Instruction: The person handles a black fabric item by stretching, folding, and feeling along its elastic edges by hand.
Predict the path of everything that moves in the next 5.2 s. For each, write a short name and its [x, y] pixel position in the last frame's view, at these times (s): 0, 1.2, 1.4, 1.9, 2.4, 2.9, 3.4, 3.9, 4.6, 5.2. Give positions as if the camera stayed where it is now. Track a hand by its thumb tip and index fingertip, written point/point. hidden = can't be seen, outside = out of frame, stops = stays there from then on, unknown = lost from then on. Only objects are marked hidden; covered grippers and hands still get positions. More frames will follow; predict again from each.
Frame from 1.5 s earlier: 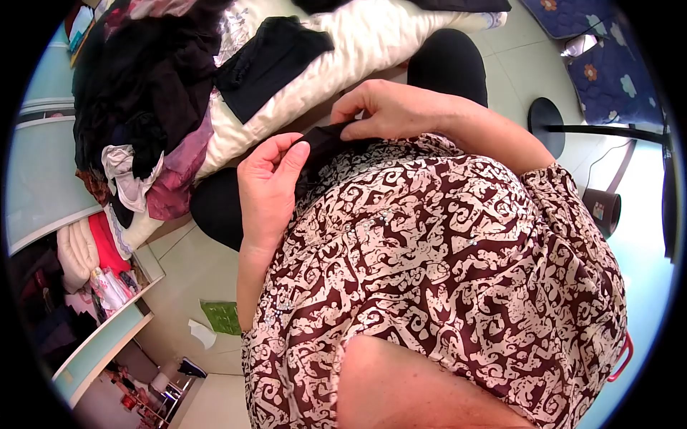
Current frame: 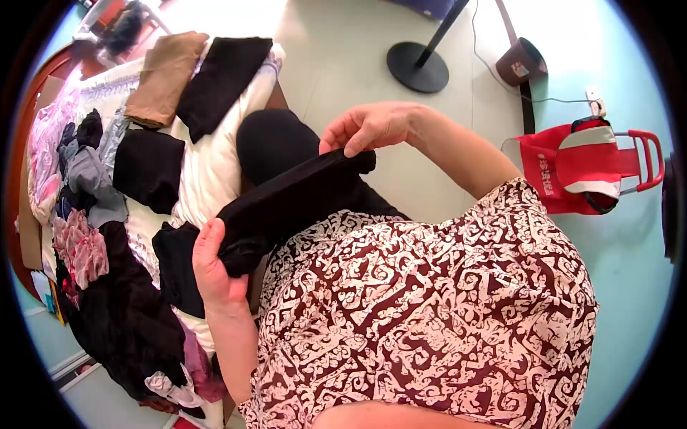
black fabric garment: [295, 199] [295, 210] [294, 215] [292, 209] [291, 210] [291, 210] [287, 210] [293, 214] [293, 219] [289, 221]
left hand: [217, 222]/[228, 213] [223, 245]/[229, 232] [224, 246]/[229, 235] [218, 243]/[218, 239] [230, 236]/[229, 230] [249, 244]/[243, 236] [239, 210]/[239, 194] [259, 206]/[255, 197] [266, 205]/[264, 199] [266, 199]/[266, 201]
right hand: [346, 155]/[326, 156] [275, 152]/[268, 154] [253, 216]/[243, 213] [225, 238]/[227, 235] [237, 225]/[235, 226] [247, 208]/[247, 209] [244, 205]/[256, 194] [258, 198]/[270, 191] [251, 202]/[274, 185] [258, 200]/[278, 195]

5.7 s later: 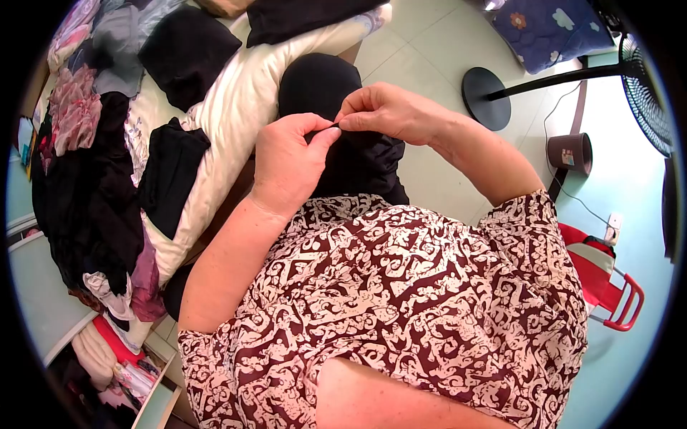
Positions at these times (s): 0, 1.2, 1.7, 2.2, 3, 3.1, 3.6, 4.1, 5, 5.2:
left hand: [337, 134]/[331, 130] [342, 139]/[335, 136] [340, 145]/[316, 151] [339, 146]/[325, 147] [340, 127]/[334, 142] [348, 134]/[341, 146] [352, 141]/[335, 157] [349, 147]/[325, 161] [330, 137]/[326, 114] [324, 143]/[323, 132]
right hand: [341, 126]/[342, 131] [341, 139]/[333, 138] [344, 143]/[339, 141] [355, 136]/[351, 141] [322, 132]/[365, 131] [321, 130]/[362, 134] [339, 113]/[350, 136] [337, 147]/[338, 150] [328, 140]/[326, 136] [340, 137]/[331, 136]

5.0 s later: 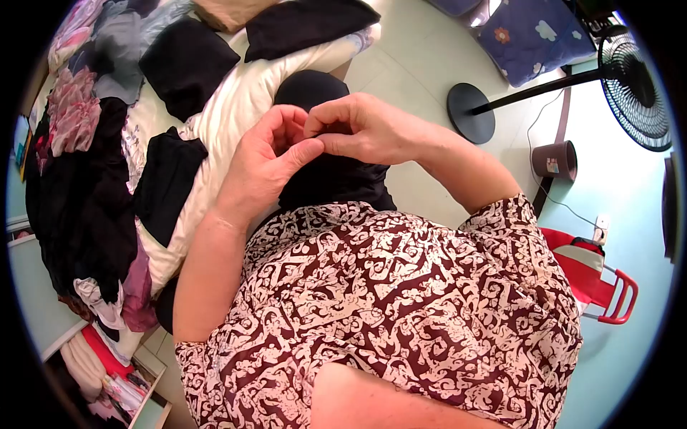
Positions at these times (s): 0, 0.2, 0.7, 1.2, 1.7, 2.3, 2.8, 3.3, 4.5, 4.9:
left hand: [318, 145]/[315, 124] [313, 153]/[312, 143] [305, 149]/[303, 149] [307, 150]/[306, 152] [302, 145]/[304, 149] [301, 146]/[303, 149] [303, 151]/[304, 149] [307, 159]/[312, 147] [320, 155]/[318, 158] [317, 154]/[316, 155]
right hand: [317, 148]/[315, 145] [328, 146]/[320, 146] [335, 141]/[328, 141] [319, 142]/[320, 142] [315, 144]/[321, 145] [313, 148]/[323, 150] [311, 145]/[313, 146] [300, 151]/[319, 149] [336, 146]/[346, 152] [324, 147]/[321, 148]

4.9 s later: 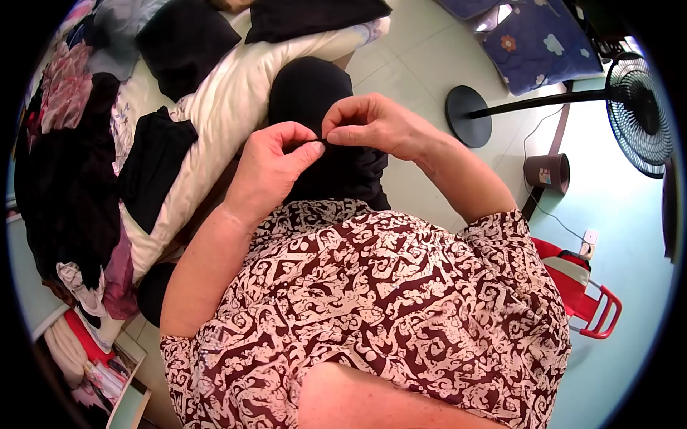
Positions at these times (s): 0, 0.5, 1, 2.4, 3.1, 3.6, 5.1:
left hand: [321, 145]/[320, 146] [318, 140]/[313, 135] [323, 152]/[303, 153] [328, 142]/[327, 130] [302, 133]/[303, 131] stops
right hand: [330, 138]/[326, 140] [323, 134]/[318, 131] [323, 142]/[320, 142] [327, 136]/[323, 133] [331, 127]/[329, 125] [315, 133]/[313, 131] [330, 131]/[328, 127]

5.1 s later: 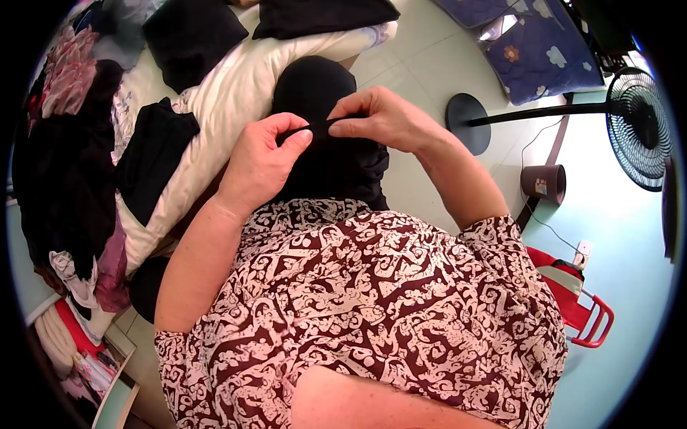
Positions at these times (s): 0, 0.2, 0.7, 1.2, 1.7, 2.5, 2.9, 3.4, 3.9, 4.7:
left hand: [308, 133]/[309, 134] [310, 138]/[309, 140] [305, 125]/[296, 142] [309, 126]/[304, 141] [328, 142]/[328, 141] [321, 134]/[327, 132] [323, 136]/[325, 136] [325, 134]/[324, 136] [311, 135]/[307, 141] [333, 138]/[337, 124]
right hand: [334, 132]/[331, 128] [322, 134]/[319, 132] [327, 137]/[324, 130] [315, 134]/[337, 138] [319, 128]/[337, 143] [338, 94]/[327, 116] [339, 135]/[334, 130] [330, 133]/[331, 135] [353, 126]/[354, 128] [335, 134]/[338, 135]

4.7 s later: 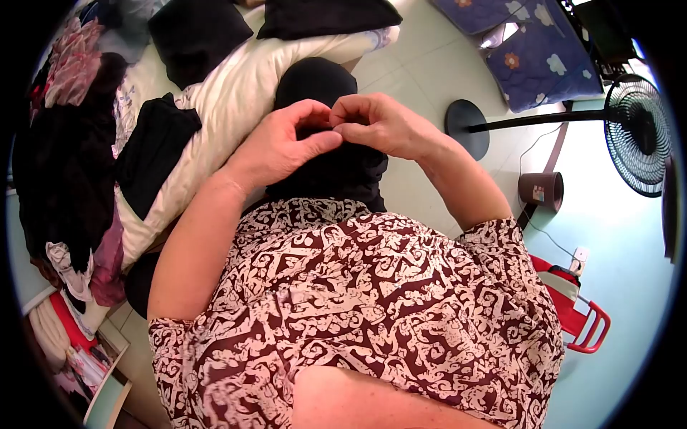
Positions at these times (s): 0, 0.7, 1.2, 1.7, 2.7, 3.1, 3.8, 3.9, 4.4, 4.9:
black fabric garment: [335, 172] [336, 166] [332, 163] [332, 164] [335, 168] [334, 170] [333, 175] [333, 170] [324, 160] [317, 151]
left hand: [337, 137]/[341, 124] [322, 125]/[319, 133] [317, 124]/[315, 124] [312, 123]/[316, 122] [326, 136]/[327, 135] [326, 135]/[321, 135] [330, 145]/[314, 148] [329, 140]/[314, 145] [300, 129]/[287, 141] [244, 124]/[248, 144]
right hand: [339, 133]/[342, 134] [327, 129]/[327, 128] [326, 125]/[322, 122] [322, 126]/[340, 129] [342, 136]/[341, 130] [334, 145]/[331, 136] [328, 144]/[319, 139] [331, 142]/[325, 136] [352, 121]/[350, 118] [361, 112]/[359, 108]

